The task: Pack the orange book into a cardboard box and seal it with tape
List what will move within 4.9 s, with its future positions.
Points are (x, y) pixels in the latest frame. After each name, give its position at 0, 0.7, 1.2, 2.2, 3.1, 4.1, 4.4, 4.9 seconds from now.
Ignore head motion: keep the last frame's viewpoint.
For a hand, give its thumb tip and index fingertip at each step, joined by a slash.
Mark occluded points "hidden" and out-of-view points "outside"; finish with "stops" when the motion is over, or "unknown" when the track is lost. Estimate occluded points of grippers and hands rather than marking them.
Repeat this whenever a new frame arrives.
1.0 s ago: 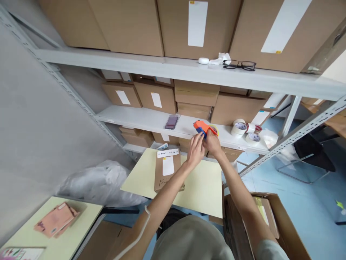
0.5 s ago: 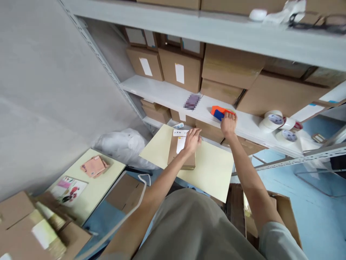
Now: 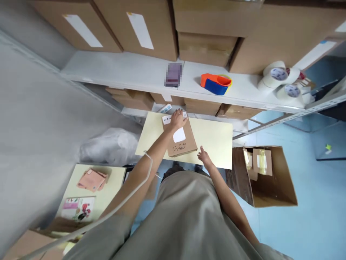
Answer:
small taped cardboard box with white labels: (179, 134) (189, 139) (193, 145) (204, 151) (231, 159) (266, 184) (266, 184) hidden
left hand: (187, 118)/(183, 111) (173, 119)/(173, 117) (172, 139)/(172, 137) (180, 151)/(182, 146) (231, 159)/(226, 157) (279, 201)/(277, 199) (255, 182)/(249, 177) (193, 183)/(192, 176)
right hand: (201, 144)/(197, 149) (207, 152)/(204, 147) (208, 150)/(208, 156) (209, 169)/(210, 168) (271, 167)/(265, 164) (293, 184)/(289, 181) (252, 168)/(247, 165) (197, 179)/(195, 173)

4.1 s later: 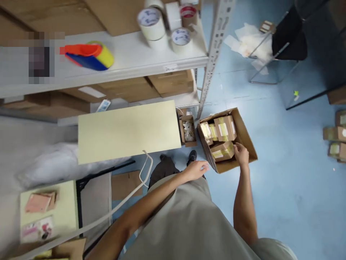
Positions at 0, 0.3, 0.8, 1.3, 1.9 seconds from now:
left hand: (209, 169)/(211, 167) (177, 160)/(179, 155) (98, 185)/(105, 176) (30, 241)/(36, 231) (29, 243)/(37, 243)
right hand: (234, 145)/(234, 144) (185, 144)/(184, 142) (105, 178)/(111, 171) outside outside

